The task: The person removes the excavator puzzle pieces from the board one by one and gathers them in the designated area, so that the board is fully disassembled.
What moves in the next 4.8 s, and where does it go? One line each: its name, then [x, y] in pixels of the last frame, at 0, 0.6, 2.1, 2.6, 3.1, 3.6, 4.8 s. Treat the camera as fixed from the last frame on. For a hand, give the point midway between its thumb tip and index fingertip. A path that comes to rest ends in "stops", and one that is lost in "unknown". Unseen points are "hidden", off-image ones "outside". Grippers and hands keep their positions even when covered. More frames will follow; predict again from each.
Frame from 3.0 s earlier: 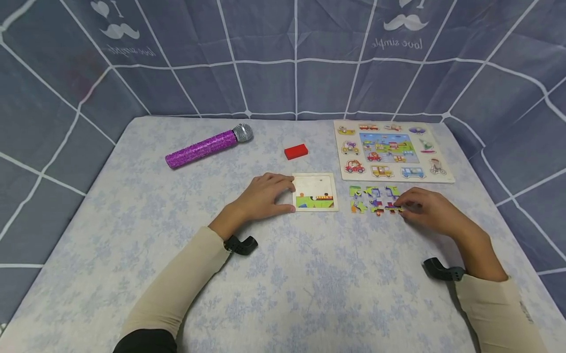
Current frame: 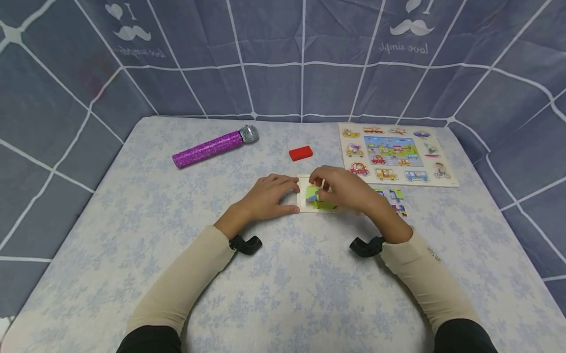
green and blue corner puzzle piece: [312, 194] [366, 227] stops
green edge puzzle piece with excavator track: [319, 205] [319, 205] [319, 205] [318, 203] [318, 201] [318, 201] [372, 200]
right hand: [313, 188] [366, 225] [332, 207] [313, 207] [315, 204] [317, 201] [376, 205]

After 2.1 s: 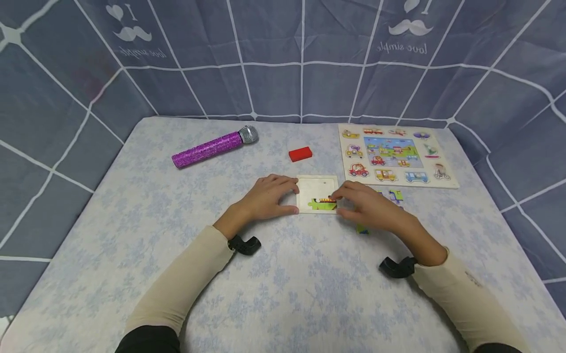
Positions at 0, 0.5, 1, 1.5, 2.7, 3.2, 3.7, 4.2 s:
green edge puzzle piece with excavator track: [318, 205] [317, 204] [317, 202] [318, 202] [371, 201] [382, 222] stops
right hand: [332, 208] [313, 207] [314, 205] [317, 201] [375, 206] [387, 227] [386, 232] [387, 233]

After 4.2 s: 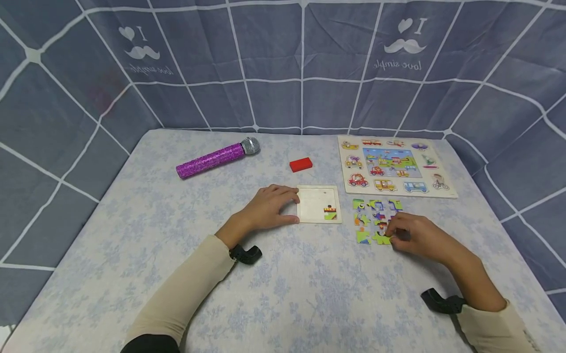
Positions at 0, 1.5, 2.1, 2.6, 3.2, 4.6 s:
corner puzzle piece with orange track: [330, 214] [328, 209] [328, 211] [330, 210] [331, 210] [402, 237]
right hand: [387, 242] [325, 216] [323, 216] [325, 212] [327, 214] [398, 241]

